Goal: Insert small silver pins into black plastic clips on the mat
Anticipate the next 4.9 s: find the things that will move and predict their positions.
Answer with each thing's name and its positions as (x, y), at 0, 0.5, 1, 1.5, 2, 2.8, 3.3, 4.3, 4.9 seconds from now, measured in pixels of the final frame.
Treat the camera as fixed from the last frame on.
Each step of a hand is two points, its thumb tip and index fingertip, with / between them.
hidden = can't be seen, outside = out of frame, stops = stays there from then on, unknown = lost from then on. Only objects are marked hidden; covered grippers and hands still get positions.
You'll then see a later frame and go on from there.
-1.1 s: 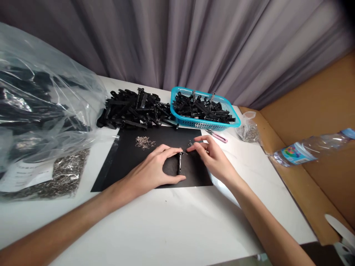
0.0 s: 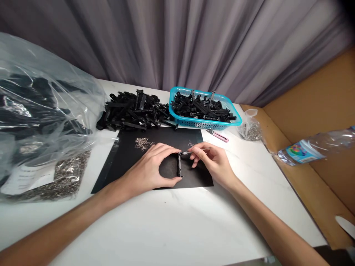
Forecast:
black plastic clip: (179, 165) (179, 165) (179, 165) (179, 166) (132, 113) (122, 115) (134, 122) (157, 146) (162, 154)
small white-tipped swab: (188, 153) (187, 153) (187, 154) (186, 156) (173, 158) (164, 155) (159, 154) (181, 156) (179, 159)
left hand: (179, 176)/(182, 153) (179, 177)/(183, 154) (180, 177)/(183, 154) (179, 178)/(183, 154) (138, 121)/(133, 108) (129, 122)/(121, 109) (141, 129)/(132, 115) (158, 160)/(160, 131) (160, 165)/(171, 138)
right hand: (194, 148)/(190, 152) (193, 148)/(189, 152) (192, 151)/(187, 154) (192, 150)/(186, 154) (174, 160)/(168, 155) (153, 154)/(148, 146) (156, 154)/(154, 150) (173, 157)/(169, 155) (168, 162)/(166, 164)

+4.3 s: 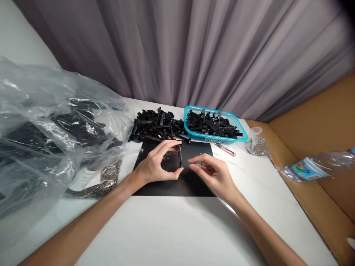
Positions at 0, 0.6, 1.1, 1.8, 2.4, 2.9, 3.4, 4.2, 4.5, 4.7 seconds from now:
black plastic clip: (180, 156) (185, 162) (185, 162) (186, 163) (186, 165) (187, 166) (187, 168) (184, 160) stops
small white-tipped swab: (200, 165) (198, 168) (199, 168) (197, 174) (200, 168) (200, 169) (199, 170) (197, 167) (195, 168) (194, 168)
left hand: (179, 167)/(184, 144) (182, 172)/(193, 150) (182, 171)/(193, 148) (183, 172)/(193, 151) (184, 171)/(194, 151) (184, 173)/(194, 153) (185, 172)/(195, 157) (184, 170)/(188, 148) (183, 169)/(188, 148) (182, 167)/(186, 148)
right hand: (193, 165)/(189, 164) (190, 170)/(187, 171) (190, 169)/(188, 171) (192, 174)/(187, 177) (188, 177)/(192, 176) (191, 176)/(192, 176) (189, 178)/(189, 174) (203, 160)/(196, 167) (200, 162)/(193, 168) (200, 161)/(191, 168)

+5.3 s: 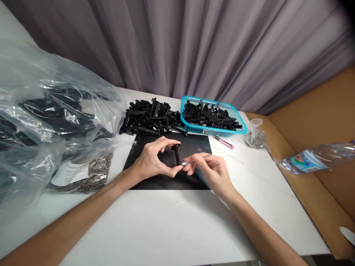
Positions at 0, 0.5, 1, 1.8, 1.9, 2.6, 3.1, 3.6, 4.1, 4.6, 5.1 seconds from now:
black plastic clip: (177, 155) (179, 157) (185, 164) (185, 161) (181, 157) (211, 112) hidden hidden hidden hidden hidden
black plastic clip: hidden hidden hidden hidden hidden hidden hidden (143, 119) (166, 138) (177, 146) (181, 154)
small white-tipped swab: (188, 163) (195, 153) (194, 153) (210, 150) hidden hidden hidden (193, 167) (198, 167) (199, 159) hidden
left hand: (176, 164)/(180, 144) (180, 169)/(182, 147) (183, 176)/(188, 153) (187, 172)/(185, 151) (183, 168)/(183, 147) (150, 133)/(154, 129) (150, 132)/(153, 131) (150, 125)/(149, 115) (174, 151)/(171, 125) (182, 161)/(181, 135) (185, 168)/(187, 143)
right hand: (194, 155)/(186, 165) (204, 148)/(195, 153) (199, 148)/(192, 152) (211, 142)/(205, 154) (191, 153)/(190, 161) (207, 112)/(207, 110) (192, 167)/(188, 161) (193, 166)/(189, 160) (198, 162)/(192, 162) (190, 158)/(188, 158) (190, 160)/(190, 160)

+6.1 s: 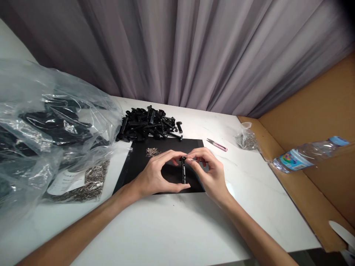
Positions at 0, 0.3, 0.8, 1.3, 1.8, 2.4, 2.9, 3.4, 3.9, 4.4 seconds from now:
black plastic clip: (184, 170) (184, 170) (184, 170) (182, 172) (180, 171) (181, 173) (181, 174) (146, 130) (147, 132) (152, 136)
small white-tipped swab: hidden hidden (192, 164) (187, 181) (188, 171) (188, 161) (187, 164) (178, 163) (170, 163) (172, 170)
left hand: (187, 185)/(186, 157) (188, 185)/(187, 158) (188, 184)/(187, 156) (187, 184)/(186, 160) (184, 186)/(184, 161) (185, 188)/(185, 162) (184, 189)/(185, 165) (154, 135)/(149, 125) (156, 137)/(149, 127) (162, 143)/(155, 131)
right hand: (190, 159)/(188, 161) (191, 160)/(187, 161) (192, 163)/(185, 161) (188, 168)/(178, 162) unknown

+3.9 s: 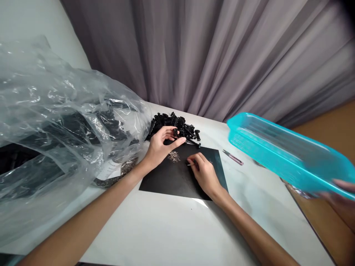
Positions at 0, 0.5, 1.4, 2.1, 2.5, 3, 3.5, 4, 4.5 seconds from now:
black plastic clip: (176, 134) (180, 138) (196, 159) (197, 162) (198, 163) (199, 166) (202, 171) (202, 165) (202, 170)
small white-tipped swab: (190, 165) (192, 172) (213, 171) (211, 177) (210, 178) (208, 177) (208, 178) stops
left hand: (185, 139)/(178, 130) (189, 145)/(182, 134) (198, 171)/(200, 150) (197, 172)/(202, 152) (197, 173)/(203, 153) (197, 174)/(205, 156) (198, 177)/(209, 160) (200, 173)/(209, 153) (199, 180)/(208, 160)
right hand: (190, 161)/(186, 162) (191, 168)/(187, 166) (206, 167)/(198, 165) (203, 173)/(198, 162) (204, 174)/(196, 163) (202, 178)/(198, 169) (204, 183)/(210, 168) (205, 178)/(203, 179) (206, 183)/(203, 186)

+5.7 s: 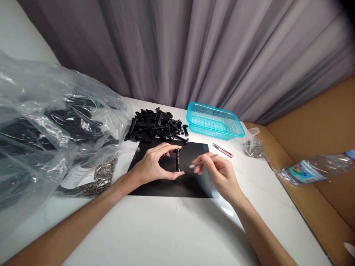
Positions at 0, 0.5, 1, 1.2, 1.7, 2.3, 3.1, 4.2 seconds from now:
black plastic clip: (178, 160) (176, 160) (179, 162) (179, 162) (216, 119) (211, 127) stops
small white-tipped swab: (197, 164) (186, 170) (211, 162) hidden hidden hidden hidden hidden
left hand: (181, 171)/(182, 148) (176, 169)/(180, 149) (183, 174)/(182, 150) (182, 174)/(183, 152) (170, 150)/(169, 142) (169, 152)/(169, 150) (163, 146)/(163, 148) (153, 139)/(150, 137)
right hand: (203, 156)/(194, 166) (190, 167)/(181, 173) (214, 151)/(204, 160) (183, 165)/(181, 162) (215, 122)/(214, 121) (200, 135)/(198, 133) (179, 142)/(181, 134) (179, 141)/(184, 138)

